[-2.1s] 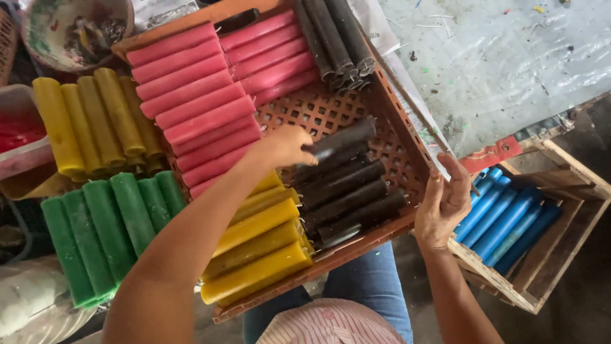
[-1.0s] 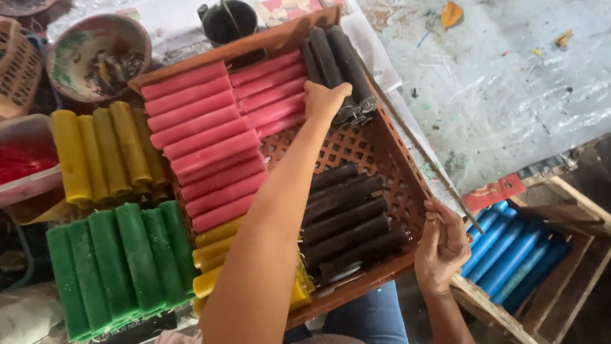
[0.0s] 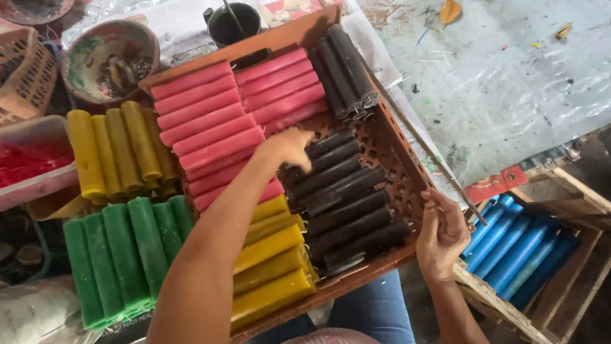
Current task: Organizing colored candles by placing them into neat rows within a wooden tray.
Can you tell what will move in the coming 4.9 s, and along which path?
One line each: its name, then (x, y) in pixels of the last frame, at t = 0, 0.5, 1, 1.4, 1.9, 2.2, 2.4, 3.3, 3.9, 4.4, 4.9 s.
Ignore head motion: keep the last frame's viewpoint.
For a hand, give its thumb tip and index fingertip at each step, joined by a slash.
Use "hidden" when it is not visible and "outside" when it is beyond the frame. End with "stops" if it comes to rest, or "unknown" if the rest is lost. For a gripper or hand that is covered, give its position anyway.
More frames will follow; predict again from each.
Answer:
pink candle: (288, 104) (296, 98) (305, 92) (309, 293) (354, 283) (363, 285) (362, 288) (370, 264) (377, 266) (384, 254) (377, 259)
left hand: (306, 166)/(312, 139) (284, 116)/(282, 101) (307, 106)/(295, 92) (326, 199)/(339, 207) (356, 217)/(370, 228) (363, 232)/(368, 241) (366, 236)/(369, 244) (359, 215)/(370, 231) (367, 234)/(377, 241) (366, 232)/(381, 243) (337, 230)/(323, 228)
right hand: (434, 202)/(432, 190) (434, 203)/(428, 196) (395, 209)/(398, 189) (339, 191)/(320, 171) (393, 170)/(377, 160) (400, 172)/(377, 169) (394, 178)/(376, 174) (363, 235)/(353, 209) (415, 184)/(397, 179) (438, 171)/(411, 173) (341, 262)/(339, 224)

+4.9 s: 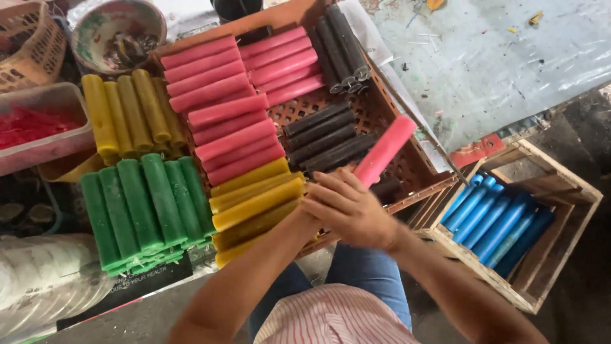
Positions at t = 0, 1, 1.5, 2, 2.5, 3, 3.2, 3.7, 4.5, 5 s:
pink candle: (379, 160) (226, 108) (225, 110) (219, 110) stops
pink candle: (294, 90) (294, 90) (294, 90) (294, 90) (293, 84) (355, 135) (330, 182) (384, 170) (385, 169) (400, 145)
left hand: (339, 176)/(327, 172) (229, 118)/(219, 105) (219, 115)/(222, 107) (288, 91)/(287, 93) (295, 89)/(287, 80) (311, 135)/(316, 148) (317, 171)/(324, 185) (360, 199)/(368, 160) (385, 155)/(384, 164) (384, 174)/(377, 135)
right hand: (345, 187)/(344, 154) (407, 156)/(405, 150) (411, 155)/(406, 151) (410, 157)/(408, 149) (413, 157)/(412, 150) (287, 190)/(277, 155) (353, 149)/(346, 136) (418, 118)/(402, 118) (423, 100)/(412, 97) (441, 90)/(418, 96)

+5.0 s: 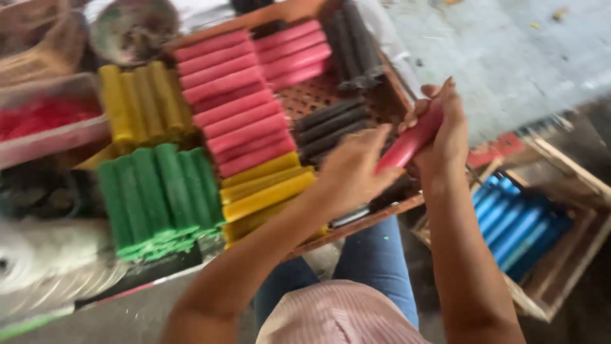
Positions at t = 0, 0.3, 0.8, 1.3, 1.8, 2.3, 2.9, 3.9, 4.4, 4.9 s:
pink candle: (411, 139) (329, 100) (229, 76) (221, 86) stops
pink candle: (297, 61) (297, 61) (297, 61) (299, 54) (300, 30) (372, 106) (360, 170) (372, 161) (413, 140) (337, 104)
left hand: (394, 166)/(388, 127) (319, 106)/(329, 110) (215, 91)/(234, 77) (292, 67)/(288, 54) (287, 54)/(286, 34) (333, 121)/(347, 118) (341, 174)/(361, 185) (364, 188)/(377, 181) (376, 200)/(378, 203) (305, 124)/(316, 110)
right hand: (456, 82)/(431, 87) (436, 92)/(441, 74) (398, 161)/(396, 152) (392, 159)/(392, 152) (393, 160)/(393, 153) (318, 164)/(312, 127) (442, 104)/(409, 103) (418, 116)/(404, 107) (435, 97)/(426, 97) (417, 116)/(438, 95)

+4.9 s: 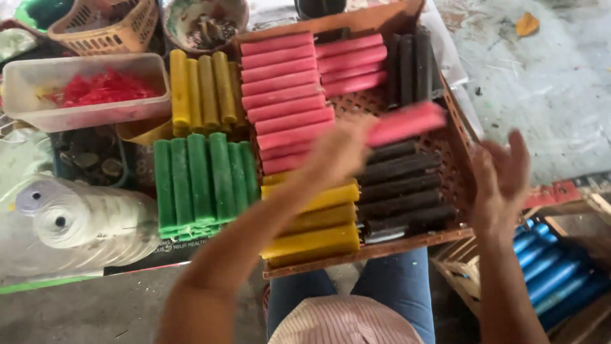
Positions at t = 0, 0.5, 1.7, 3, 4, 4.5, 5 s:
pink candle: (398, 126) (298, 97) (286, 116) stops
pink candle: (354, 84) (354, 84) (357, 84) (416, 141) (520, 160) (495, 163) (384, 161)
left hand: (362, 141)/(376, 129) (274, 114)/(286, 100) (352, 90)/(350, 79) (380, 139)/(380, 149) (414, 212)/(419, 214) (487, 189)/(473, 190) (354, 172)/(366, 188)
right hand: (488, 155)/(511, 135) (458, 190)/(466, 172) (457, 184)/(459, 174) (383, 189)/(371, 158) (610, 131)/(594, 141) (577, 106)/(544, 107) (537, 150)/(533, 139)

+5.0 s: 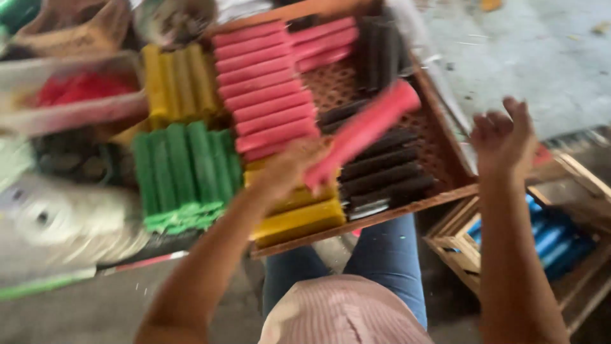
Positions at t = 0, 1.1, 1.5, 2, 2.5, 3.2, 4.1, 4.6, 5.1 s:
pink candle: (362, 134) (284, 146) (281, 152) (281, 152) (281, 152) (281, 152) (281, 152) (281, 152) hidden
pink candle: (326, 44) (326, 44) (328, 41) (327, 43) (379, 80) (404, 167) (420, 137) (367, 117) (326, 91)
left hand: (332, 144)/(346, 160) (286, 150)/(272, 137) (311, 63)/(317, 54) (311, 52)/(312, 41) (353, 88)/(361, 101) (434, 134)/(427, 159) (417, 137)/(418, 144) (365, 110)/(384, 121) (316, 130)/(306, 99)
right hand: (508, 112)/(504, 103) (428, 154)/(424, 144) (434, 153)/(430, 144) (431, 155)/(430, 146) (380, 145)/(379, 117) (458, 93)/(443, 111) (491, 76)/(470, 72) (379, 148)/(389, 115) (439, 159)/(442, 141)

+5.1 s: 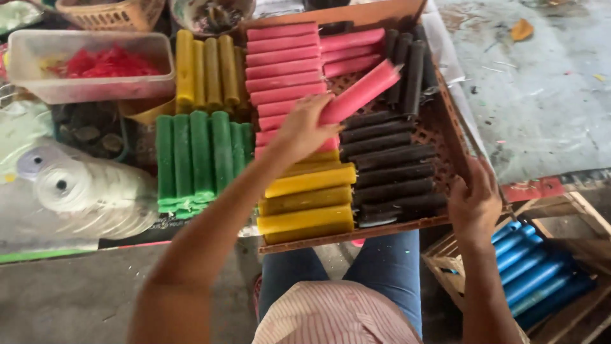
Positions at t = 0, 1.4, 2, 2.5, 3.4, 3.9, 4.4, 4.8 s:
pink candle: (350, 66) (358, 69) (436, 107) (445, 156) (428, 187) (420, 187) (426, 167) (425, 177)
left hand: (341, 132)/(335, 100) (344, 85)/(342, 76) (378, 115)/(373, 143) (377, 172)/(382, 185) (415, 198)/(422, 177) (413, 197)/(415, 179) (397, 178)/(400, 190) (384, 183)/(401, 208)
right hand: (458, 176)/(464, 158) (448, 176)/(450, 169) (390, 143)/(380, 134) (383, 194)/(375, 163) (489, 134)/(457, 124) (480, 135)/(453, 124) (450, 159)/(474, 138) (488, 139)/(505, 118)

